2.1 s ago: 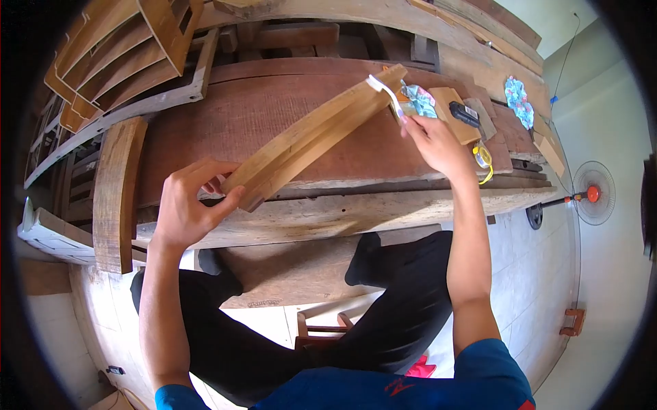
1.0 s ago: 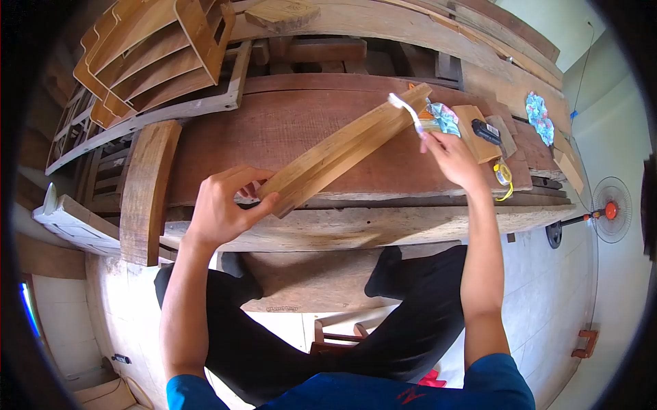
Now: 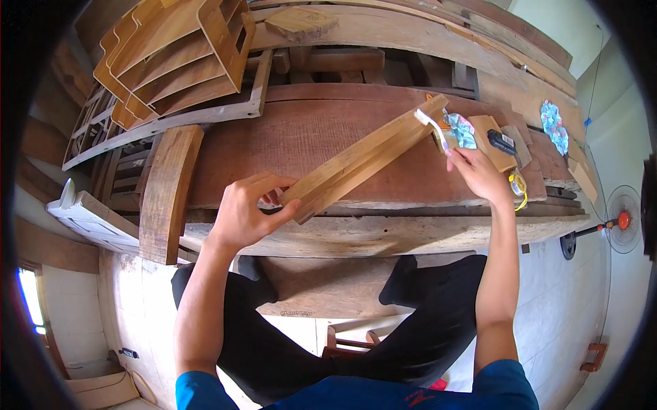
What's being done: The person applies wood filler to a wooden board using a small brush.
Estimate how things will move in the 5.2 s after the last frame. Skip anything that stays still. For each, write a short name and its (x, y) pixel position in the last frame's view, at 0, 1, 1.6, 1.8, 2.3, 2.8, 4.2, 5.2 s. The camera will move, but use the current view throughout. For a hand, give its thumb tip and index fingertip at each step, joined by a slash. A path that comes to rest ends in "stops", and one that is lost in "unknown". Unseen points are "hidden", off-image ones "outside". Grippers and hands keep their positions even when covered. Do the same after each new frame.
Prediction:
white and pink toothbrush: (438, 131) (430, 131) (434, 129) (428, 126) (433, 134) (433, 125) (418, 138) (415, 134)
right hand: (447, 151)/(452, 168) (440, 153)/(446, 168) (446, 151)/(448, 166) (441, 150)/(442, 164) (446, 155)/(451, 169) (443, 149)/(446, 164) (430, 160)/(440, 176) (420, 159)/(427, 180)

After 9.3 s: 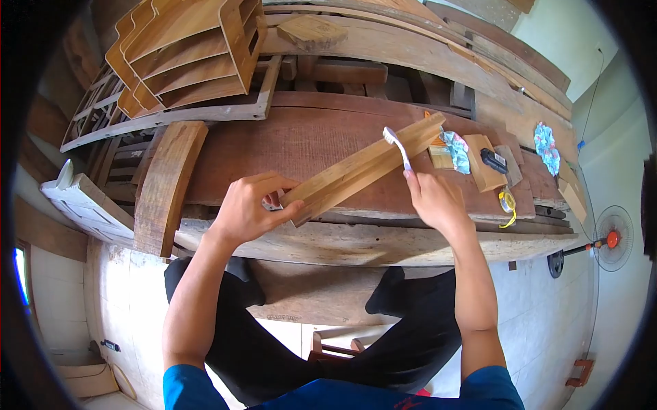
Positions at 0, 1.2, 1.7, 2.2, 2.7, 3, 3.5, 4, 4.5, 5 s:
white and pink toothbrush: (400, 148) (402, 159) (410, 154) (397, 157) (412, 154) (414, 153) (400, 157) (414, 153) (407, 152) (419, 151)
right hand: (409, 174)/(420, 196) (410, 182)/(422, 205) (416, 179)/(427, 200) (407, 183)/(418, 204) (416, 178)/(430, 202) (418, 177)/(429, 201) (407, 181)/(419, 205) (418, 179)/(429, 201) (413, 177)/(425, 198) (422, 174)/(434, 199)

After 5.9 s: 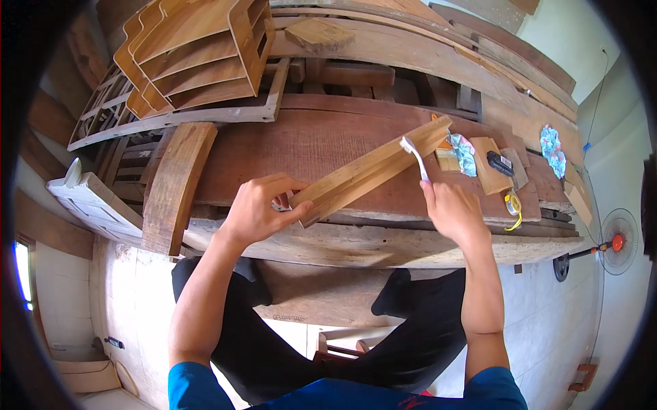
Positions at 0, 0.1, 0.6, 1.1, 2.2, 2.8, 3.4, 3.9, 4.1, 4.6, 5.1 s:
white and pink toothbrush: (418, 157) (404, 167) (413, 156) (392, 168) (397, 162) (386, 168) (375, 173) (380, 176) (391, 163) (369, 183) (384, 169)
right hand: (420, 182)/(434, 206) (413, 189)/(428, 214) (417, 182)/(430, 207) (403, 192)/(417, 214) (406, 184)/(418, 211) (395, 193)/(411, 218) (389, 197)/(403, 221) (391, 201)/(406, 222) (395, 190)/(411, 214) (384, 208)/(402, 225) (393, 196)/(410, 219)

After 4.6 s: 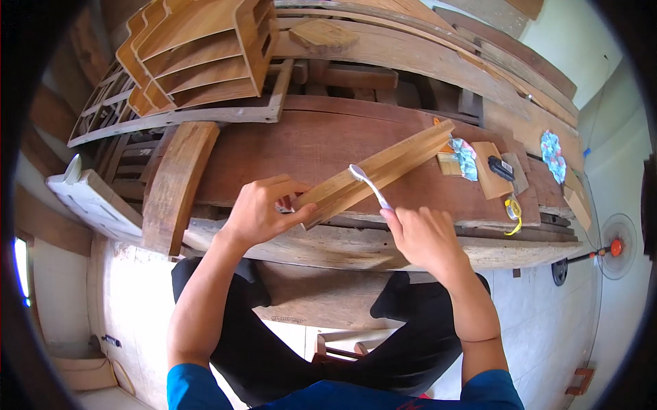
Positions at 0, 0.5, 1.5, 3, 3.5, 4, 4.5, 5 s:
white and pink toothbrush: (372, 187) (387, 173) (363, 188) (350, 191) (345, 192) (353, 188) (341, 190) (335, 201)
left hand: (310, 207)/(306, 192) (312, 207)/(309, 192) (311, 207)/(307, 192) (318, 187)/(324, 177) (315, 197)/(320, 172) (304, 212)/(305, 184) (299, 217)/(300, 195) (296, 215)/(303, 174)
right hand: (387, 211)/(404, 229) (396, 199)/(412, 223) (376, 217)/(398, 239) (372, 201)/(372, 196) (365, 209)/(364, 207) (371, 204)/(370, 205) (362, 212)/(361, 216) (361, 216)/(361, 218)

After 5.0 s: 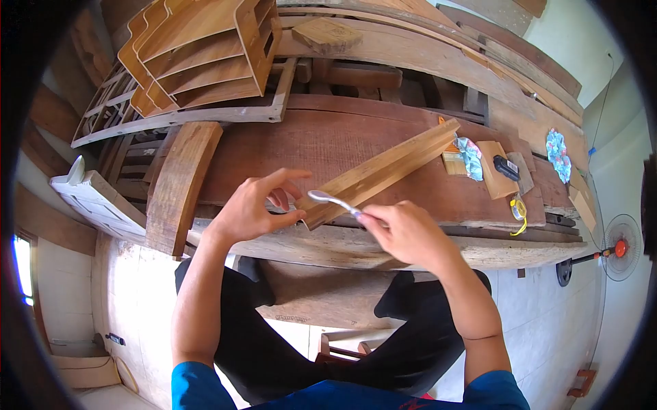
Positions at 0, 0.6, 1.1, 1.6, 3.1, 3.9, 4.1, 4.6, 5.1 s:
white and pink toothbrush: (339, 202) (331, 198) (328, 210) (337, 198) (332, 212) (346, 200) (333, 201) (357, 191) (360, 184)
left hand: (299, 216)/(306, 174) (298, 218)/(299, 188) (298, 216)/(299, 184) (298, 225)/(301, 191) (299, 218)/(301, 191) (300, 217)/(300, 194) (300, 218)/(301, 196) (321, 219)/(319, 179) (325, 214)/(317, 192)
right hand: (365, 216)/(365, 219) (350, 218)/(354, 222) (352, 228)/(354, 233) (358, 220)/(360, 222) (359, 226)/(361, 225) (369, 217)/(370, 221) (360, 220)/(361, 222) (383, 211)/(385, 215) (380, 203)/(380, 204)

